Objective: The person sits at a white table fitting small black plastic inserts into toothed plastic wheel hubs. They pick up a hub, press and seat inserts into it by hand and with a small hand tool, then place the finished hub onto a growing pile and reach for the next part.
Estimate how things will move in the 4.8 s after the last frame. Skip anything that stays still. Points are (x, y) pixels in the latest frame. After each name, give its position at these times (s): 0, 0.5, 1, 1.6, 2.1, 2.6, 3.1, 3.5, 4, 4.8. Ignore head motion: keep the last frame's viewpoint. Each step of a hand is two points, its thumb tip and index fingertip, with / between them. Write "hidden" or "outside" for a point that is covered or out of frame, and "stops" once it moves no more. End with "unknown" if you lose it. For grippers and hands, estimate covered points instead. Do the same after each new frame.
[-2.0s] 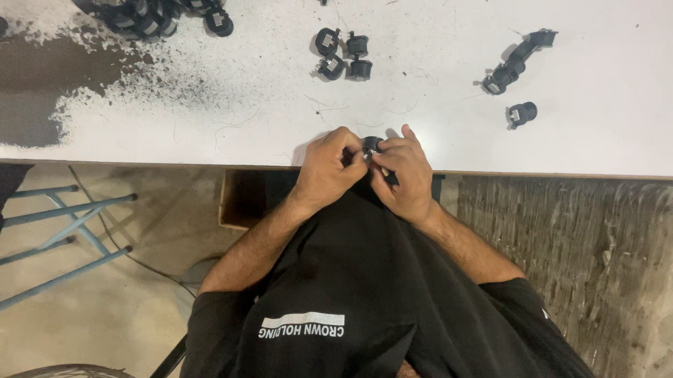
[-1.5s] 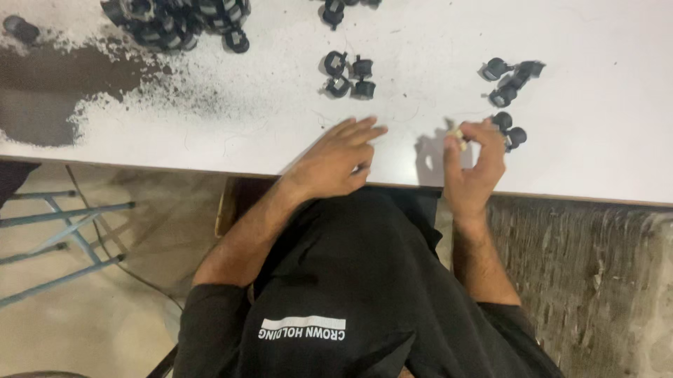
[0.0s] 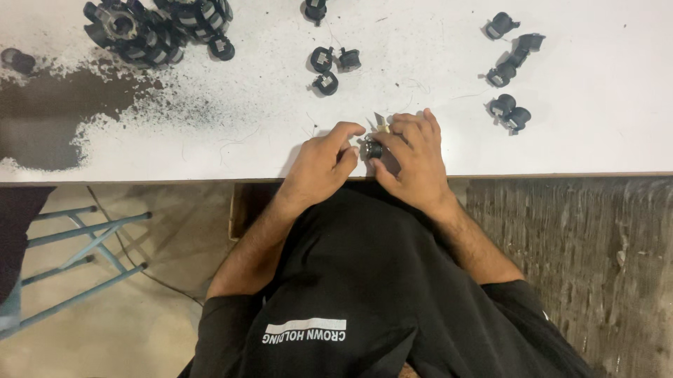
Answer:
small knife with pale taped handle: (382, 126) (392, 124) (386, 130) (386, 130) (384, 136) (386, 139) (387, 138) (386, 138) (387, 139) (385, 147)
left hand: (354, 149)/(361, 127) (366, 165)/(377, 134) (369, 159)/(379, 148) (362, 160)/(377, 142) (361, 163)/(369, 156) (367, 160)/(370, 147) (362, 157)/(364, 151) (368, 160)/(373, 146) (353, 163)/(356, 153) (361, 164)/(363, 162)
right hand: (373, 165)/(376, 136) (374, 161)/(387, 133) (376, 163)/(385, 139) (374, 162)/(384, 140) (374, 165)/(385, 147) (372, 165)/(388, 151) (373, 162)/(388, 151) (374, 163)/(390, 149) (372, 162)/(389, 154) (374, 163)/(388, 157)

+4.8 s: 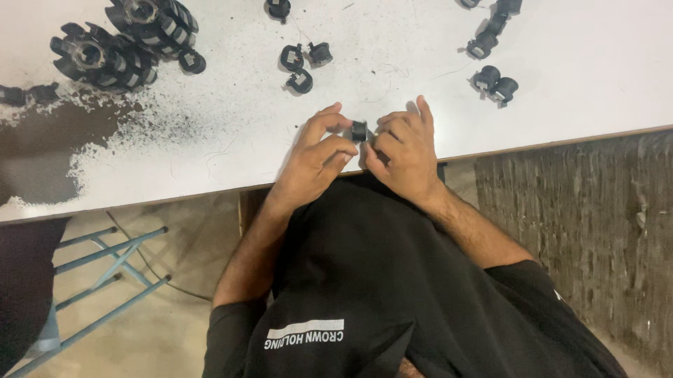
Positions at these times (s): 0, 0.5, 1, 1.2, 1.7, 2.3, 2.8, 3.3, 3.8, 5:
small black plastic spool-shaped insert: (359, 131) (342, 92) (355, 124) (357, 131) stops
small knife with pale taped handle: (372, 135) (394, 110) (374, 113) (374, 112) (372, 115) (373, 151) (377, 158) (376, 160) (377, 166) (382, 163)
left hand: (349, 156)/(350, 154) (333, 126)/(329, 92) (364, 138)/(344, 124) (356, 155)/(342, 144) (355, 147)/(345, 141) (353, 152)/(347, 138) (349, 147)/(347, 142) stops
right hand: (363, 153)/(376, 146) (386, 132)/(390, 126) (373, 143)/(371, 123) (365, 152)/(370, 124) (360, 149)/(368, 125) (373, 154)/(377, 144) (371, 156)/(370, 149) (370, 157)/(370, 151) (368, 159)/(370, 158) (372, 153)/(369, 151)

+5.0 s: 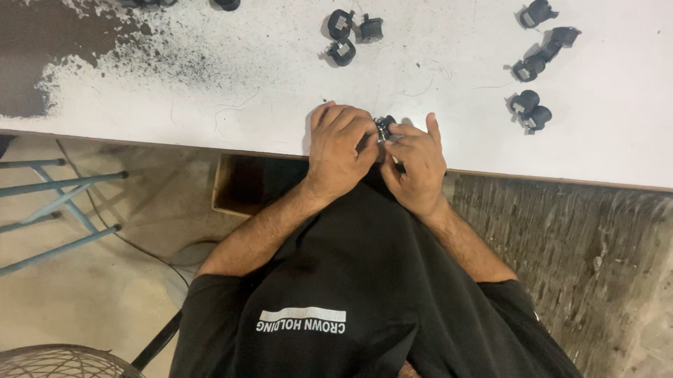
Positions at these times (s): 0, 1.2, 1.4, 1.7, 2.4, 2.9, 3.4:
small black plastic spool-shaped insert: (385, 128) (374, 139) (376, 139) (375, 137) (383, 137) (388, 141) (447, 96)
small knife with pale taped handle: (397, 163) (389, 122) (394, 120) (394, 120) (403, 142) (395, 164) (457, 117)
left hand: (373, 137)/(372, 133) (373, 128)/(369, 125) (361, 142)/(361, 136) (362, 144)/(366, 140) (368, 142)/(360, 140) (374, 146)/(368, 143) (355, 81)/(334, 71)
right hand: (389, 149)/(390, 148) (376, 157)/(383, 137) (377, 154)/(387, 136) (376, 154)/(388, 137) (392, 157)/(400, 144) (389, 162)/(397, 154) (445, 124)/(451, 114)

